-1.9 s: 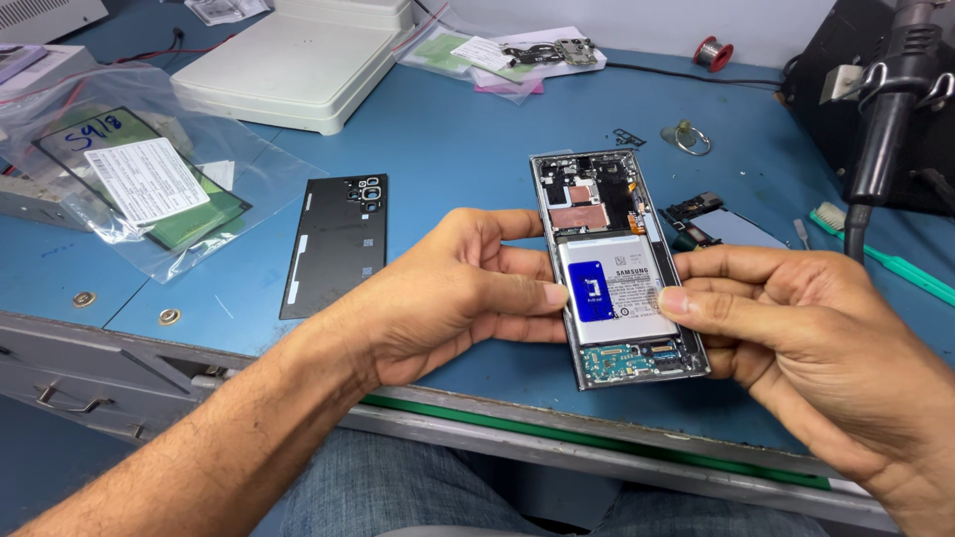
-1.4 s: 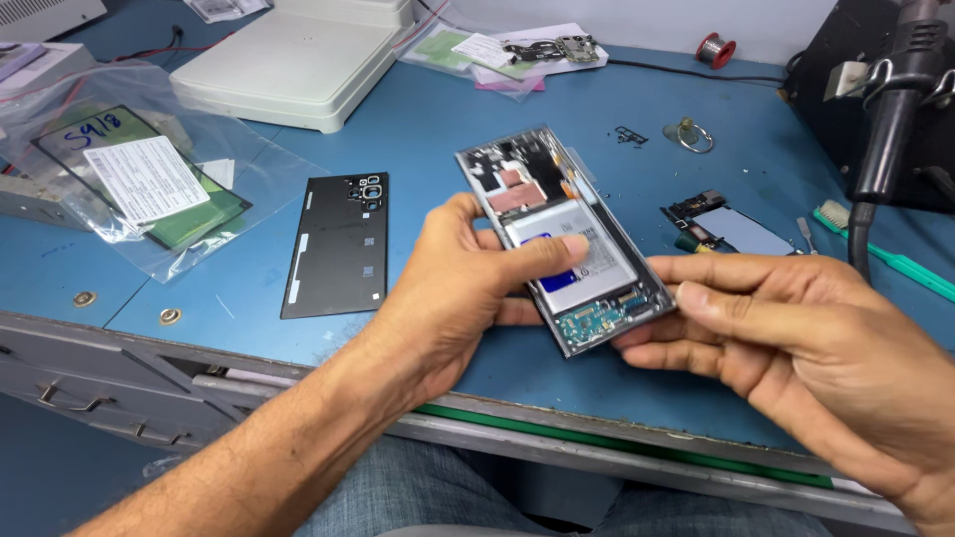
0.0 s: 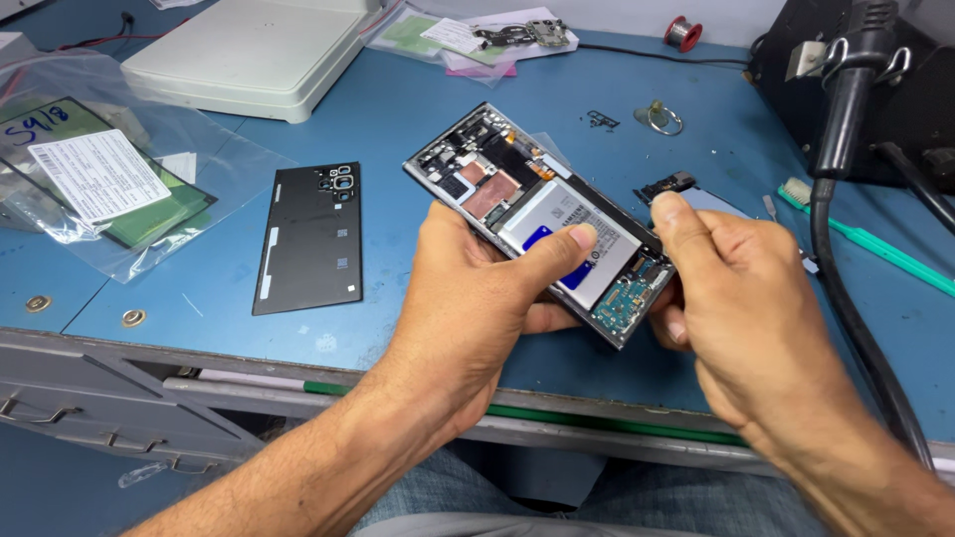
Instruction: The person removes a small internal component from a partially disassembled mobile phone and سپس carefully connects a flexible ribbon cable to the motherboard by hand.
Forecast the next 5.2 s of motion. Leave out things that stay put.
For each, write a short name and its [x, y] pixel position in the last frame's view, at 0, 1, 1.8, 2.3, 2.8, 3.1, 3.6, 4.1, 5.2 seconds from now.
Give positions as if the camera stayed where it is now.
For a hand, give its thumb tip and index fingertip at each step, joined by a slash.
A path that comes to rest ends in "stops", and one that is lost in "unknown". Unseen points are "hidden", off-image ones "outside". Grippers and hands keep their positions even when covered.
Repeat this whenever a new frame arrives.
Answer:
opened Samsung phone with exposed battery: [543, 224] [541, 219] [555, 231] [554, 230] [563, 237] [567, 244] [563, 244] [557, 238] [572, 257]
left hand: [581, 235]/[548, 195] [587, 230]/[557, 195] [585, 244]/[560, 206] [584, 248]/[553, 205] [593, 260]/[566, 210] [604, 268]/[591, 228] [599, 265]/[591, 223] [590, 265]/[578, 222] [597, 281]/[595, 242]
right hand: [668, 202]/[632, 253] [693, 191]/[641, 243] [688, 228]/[627, 249] [671, 214]/[618, 262] [691, 202]/[639, 260] [661, 254]/[631, 264] [649, 245]/[623, 263] [648, 238]/[622, 256] [641, 230]/[613, 257]

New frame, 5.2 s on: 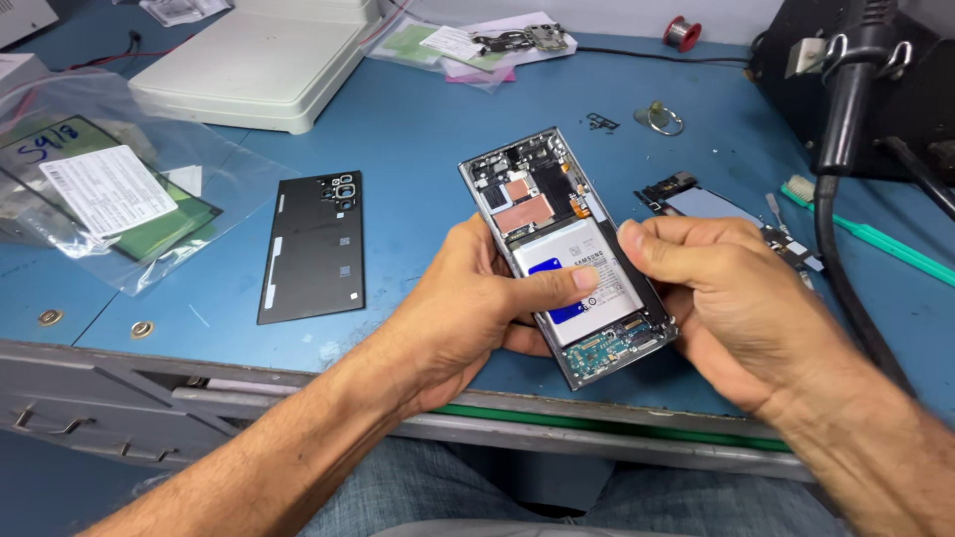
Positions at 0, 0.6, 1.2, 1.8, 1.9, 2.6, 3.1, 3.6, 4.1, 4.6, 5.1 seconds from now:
opened Samsung phone with exposed battery: [566, 257] [567, 259] [568, 259] [558, 263] [560, 264] [569, 269] [570, 270] [572, 272] [578, 272] [583, 278] [586, 279]
left hand: [589, 279]/[587, 242] [589, 274]/[581, 233] [598, 273]/[597, 248] [595, 270]/[586, 246] [596, 273]/[587, 246] [597, 279]/[588, 252] [603, 285]/[600, 255] [607, 291]/[602, 264] [606, 298]/[602, 273] [614, 302]/[612, 275] [616, 308]/[617, 277]
right hand: [632, 228]/[607, 255] [641, 220]/[602, 245] [639, 218]/[586, 249] [643, 268]/[631, 276] [641, 262]/[631, 279] [652, 236]/[618, 265] [635, 224]/[596, 244] [634, 221]/[589, 249] [642, 222]/[598, 243] [638, 226]/[594, 247] [650, 223]/[605, 250]

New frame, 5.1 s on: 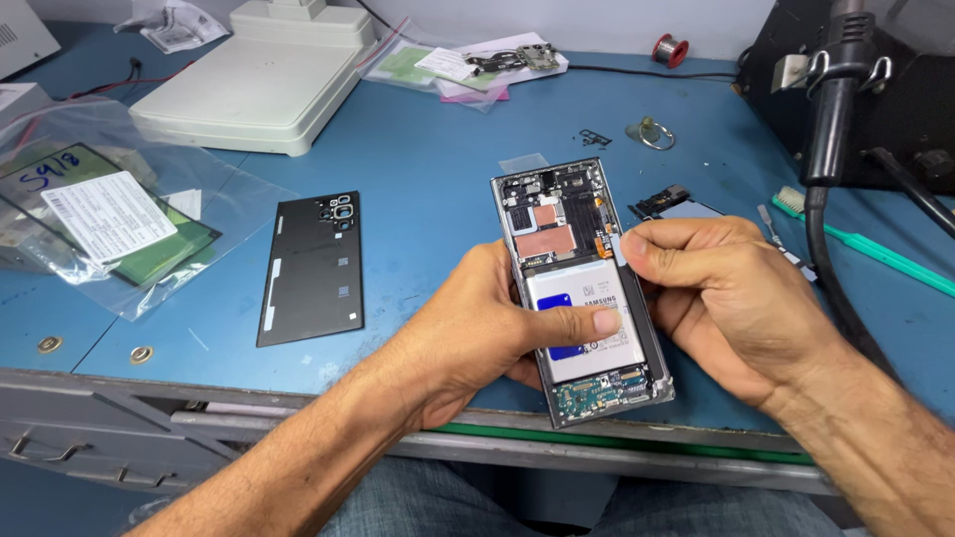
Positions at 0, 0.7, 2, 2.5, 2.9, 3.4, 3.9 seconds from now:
opened Samsung phone with exposed battery: [580, 291] [579, 291] [585, 301] [592, 305] stops
left hand: [610, 319]/[611, 288] [604, 302]/[597, 280] [611, 320]/[604, 302] [616, 328]/[612, 310] [615, 332]/[612, 305] [615, 336]/[612, 313] [614, 336]/[610, 315]
right hand: [642, 234]/[599, 261] [637, 241]/[579, 244] [642, 270]/[602, 168] [648, 270]/[598, 176] [653, 245]/[605, 179] stops

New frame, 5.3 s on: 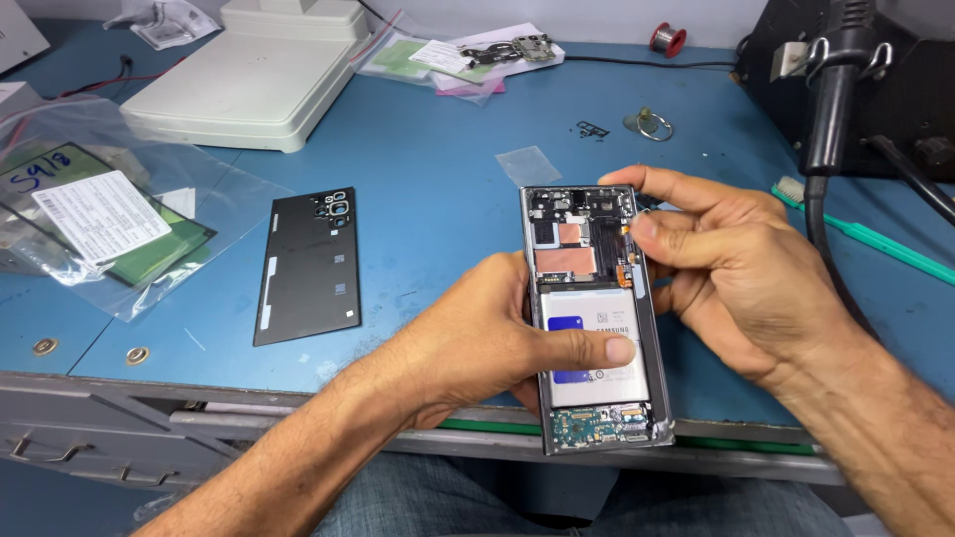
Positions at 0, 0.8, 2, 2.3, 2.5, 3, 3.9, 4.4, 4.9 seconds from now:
left hand: [621, 353]/[609, 327] [623, 360]/[611, 312] [627, 366]/[613, 328] [628, 369]/[615, 330] [632, 375]/[613, 333] [630, 381]/[609, 340] [629, 380]/[612, 345] [629, 382]/[613, 345] [628, 388]/[616, 346]
right hand: [645, 220]/[608, 191] [641, 244]/[595, 178] [637, 220]/[605, 194] [645, 218]/[597, 182] [647, 224]/[608, 199] [647, 228]/[603, 196] [651, 215]/[601, 202] [646, 197]/[598, 201] [653, 201]/[609, 208]

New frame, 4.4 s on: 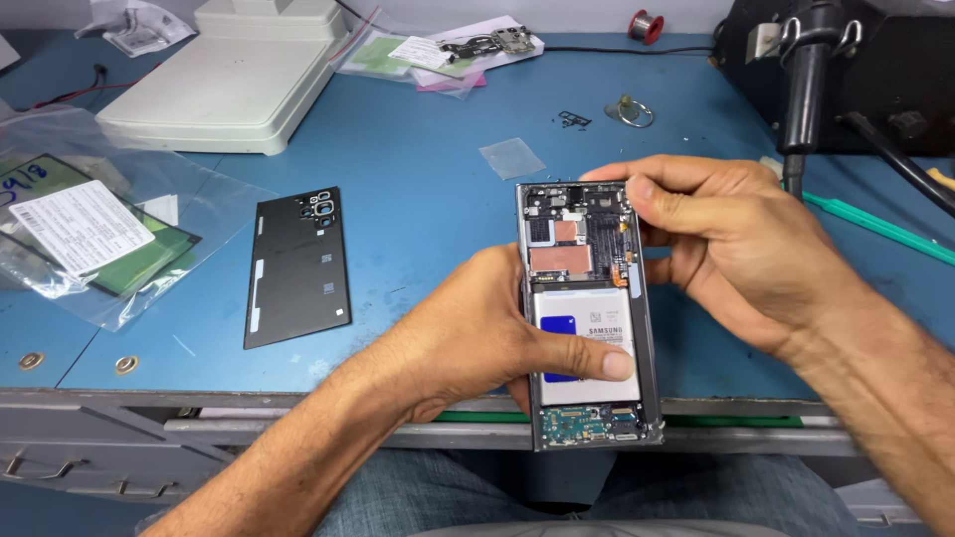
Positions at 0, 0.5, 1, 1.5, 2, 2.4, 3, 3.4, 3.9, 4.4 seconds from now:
opened Samsung phone with exposed battery: [585, 313] [590, 318] [593, 320] [592, 323] [561, 317] [540, 354] [533, 353] [524, 351] [524, 362] [516, 366]
left hand: [624, 366]/[607, 331] [622, 373]/[610, 331] [623, 377]/[605, 342] [622, 386]/[607, 349] [603, 334]/[597, 292] [585, 368]/[587, 333] [565, 358]/[585, 338] [555, 353]/[577, 331] [555, 365]/[573, 336] [544, 362]/[566, 352]
right hand: [635, 181]/[587, 187] [642, 186]/[598, 195] [651, 193]/[614, 201] [647, 204]/[608, 201] [677, 244]/[628, 215] [647, 277]/[628, 272] [672, 284]/[632, 263] [702, 287]/[688, 269] [655, 293]/[631, 291] [633, 273]/[649, 303]

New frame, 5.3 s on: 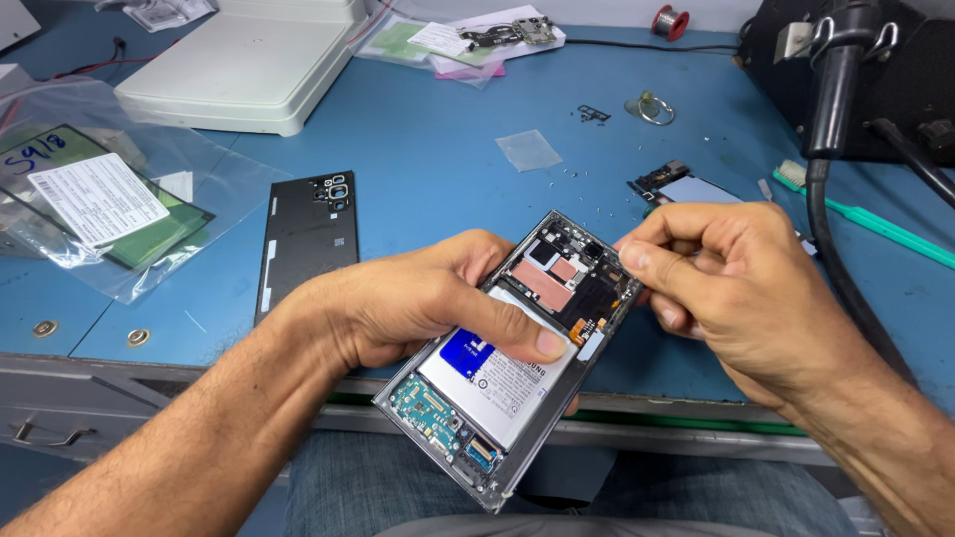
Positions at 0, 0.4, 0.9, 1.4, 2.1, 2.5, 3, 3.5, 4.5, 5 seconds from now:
opened Samsung phone with exposed battery: [518, 352] [514, 343] [563, 330] [565, 317] [588, 319] [580, 310] [597, 318] [588, 313] [599, 314] [607, 318]
left hand: [543, 349]/[567, 334] [550, 343]/[573, 322] [599, 347]/[596, 307] [596, 326]/[602, 288] [622, 336]/[618, 302] [616, 319]/[621, 278] [630, 332]/[629, 297] [627, 324]/[634, 284] [637, 325]/[633, 288] [640, 337]/[630, 287]
right hand: [632, 257]/[622, 272] [650, 267]/[609, 256] [668, 222]/[641, 228] [678, 204]/[647, 206] [672, 194]/[646, 197] [684, 187]/[644, 187] [667, 186]/[644, 190] [669, 190]/[642, 191] [666, 189]/[641, 193] [655, 188]/[638, 198]

